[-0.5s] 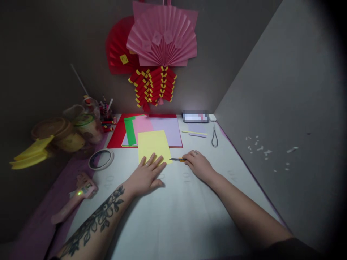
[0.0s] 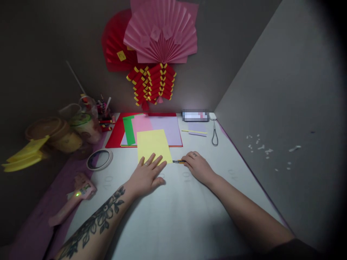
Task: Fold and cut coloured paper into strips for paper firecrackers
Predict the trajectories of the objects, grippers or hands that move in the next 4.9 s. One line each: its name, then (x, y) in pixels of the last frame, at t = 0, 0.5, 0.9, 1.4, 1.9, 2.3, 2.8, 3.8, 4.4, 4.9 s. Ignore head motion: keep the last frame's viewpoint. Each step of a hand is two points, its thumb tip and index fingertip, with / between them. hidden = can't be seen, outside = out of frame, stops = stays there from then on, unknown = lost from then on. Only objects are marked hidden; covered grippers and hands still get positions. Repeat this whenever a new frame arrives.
yellow paper sheet: (153, 146) (153, 146) (153, 147) (152, 147) (152, 147) (152, 147) (152, 147) (146, 151) stops

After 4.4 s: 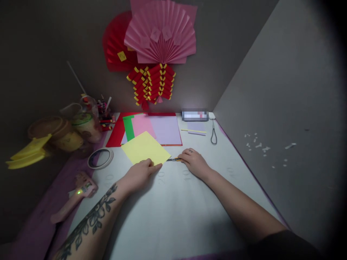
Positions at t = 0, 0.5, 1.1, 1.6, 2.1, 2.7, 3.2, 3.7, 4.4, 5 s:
orange utility knife: (181, 159) (181, 159) (180, 160) (178, 162) (177, 165) (177, 165) (176, 166) (175, 168) stops
left hand: (153, 172)/(162, 165) (153, 172)/(162, 166) (154, 171)/(163, 165) (154, 171)/(162, 165) (154, 171)/(162, 166) (156, 171)/(159, 171) (157, 170)/(157, 172) (158, 170)/(156, 173) (148, 175)/(160, 171) (146, 175)/(160, 170)
right hand: (182, 159)/(177, 159) (181, 159)/(177, 160) (181, 161)/(176, 161) (179, 162)/(175, 162) (178, 164)/(173, 165) (177, 165)/(173, 165) (177, 166)/(172, 166) (176, 167)/(171, 168) (178, 169)/(172, 166) (179, 172)/(174, 171)

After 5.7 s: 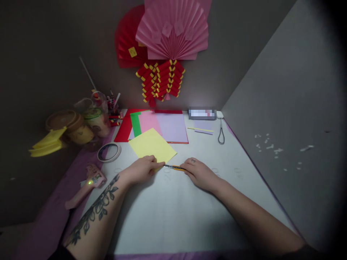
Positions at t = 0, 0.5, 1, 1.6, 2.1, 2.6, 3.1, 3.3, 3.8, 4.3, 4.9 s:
orange utility knife: (180, 168) (178, 170) (174, 173) (167, 188) stops
narrow yellow paper strip: hidden hidden hidden hidden hidden (171, 161) (182, 153) (193, 141) (197, 132) (199, 128) (201, 129)
left hand: (154, 170)/(167, 166) (153, 170)/(166, 166) (153, 170)/(166, 167) (157, 165)/(161, 162) (161, 168)/(161, 171) (165, 172)/(164, 166) (154, 153)/(156, 158) (152, 154)/(153, 154) (157, 166)/(158, 159) (163, 173)/(161, 165) (159, 166)/(163, 165)
right hand: (185, 170)/(178, 169) (183, 172)/(176, 172) (180, 175)/(172, 174) (174, 189)/(165, 178) (179, 163)/(175, 151) (178, 162)/(176, 156) (191, 153)/(191, 153) (201, 146)/(200, 145) (208, 137)/(206, 136) (210, 127)/(209, 126) (178, 162)/(169, 160)

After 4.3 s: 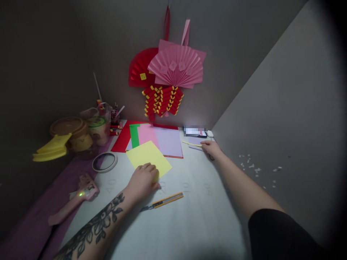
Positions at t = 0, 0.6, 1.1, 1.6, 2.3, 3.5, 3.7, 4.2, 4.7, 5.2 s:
yellow paper sheet: (149, 160) (148, 158) (163, 156) (162, 158) stops
left hand: (159, 187)/(158, 178) (156, 179)/(159, 178) (154, 175)/(154, 177) (155, 175)/(154, 178) (157, 175)/(157, 179) (152, 174)/(150, 178) (150, 173)/(149, 178) (150, 173)/(147, 177) (150, 173)/(147, 177) (150, 172)/(153, 174)
right hand: (203, 145)/(202, 144) (174, 176)/(165, 174) (176, 173)/(171, 176) (174, 173)/(173, 176) (171, 176)/(171, 179) (176, 173)/(176, 177) (177, 174)/(176, 177) (178, 173)/(179, 176) stops

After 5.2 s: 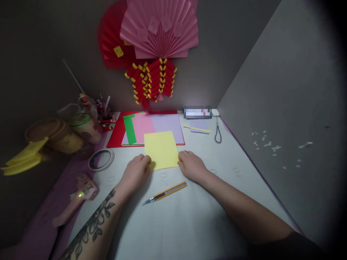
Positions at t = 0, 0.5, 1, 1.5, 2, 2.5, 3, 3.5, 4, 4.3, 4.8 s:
left hand: (148, 165)/(152, 166) (157, 172)/(165, 170) (157, 173)/(165, 170) (142, 177)/(144, 179) (159, 177)/(163, 173) (157, 180)/(162, 173) (149, 183)/(151, 176) (146, 168)/(145, 168) (151, 160)/(149, 162) (151, 155)/(148, 156) (148, 153)/(146, 153)
right hand: (181, 161)/(180, 162) (182, 161)/(181, 161) (175, 175)/(167, 168) (189, 176)/(183, 170) (187, 174)/(183, 171) (172, 183)/(165, 169) (185, 180)/(176, 166) (183, 164)/(180, 161) (183, 155)/(185, 157) (184, 150)/(186, 154) (184, 150)/(184, 153)

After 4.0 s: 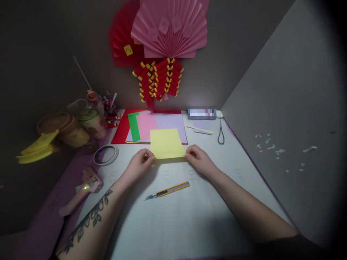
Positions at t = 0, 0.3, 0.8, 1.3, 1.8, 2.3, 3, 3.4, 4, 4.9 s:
orange utility knife: (169, 191) (169, 191) (169, 191) (169, 191) (169, 191) (169, 191) (169, 191) (169, 191) (164, 195) (193, 156)
left hand: (155, 157)/(153, 159) (155, 152)/(152, 153) (152, 150)/(151, 150) (169, 175)/(175, 169) (168, 175)/(173, 167) (169, 176)/(172, 166) (164, 178)/(168, 169) (155, 173)/(157, 169) (152, 169)/(154, 169) (166, 177)/(166, 160)
right hand: (187, 154)/(188, 156) (188, 148)/(190, 152) (188, 148)/(187, 152) (176, 171)/(169, 163) (174, 174)/(166, 161) (172, 175)/(167, 163) (171, 177)/(166, 161) (181, 171)/(181, 158) (171, 197)/(170, 189) (197, 157)/(192, 155)

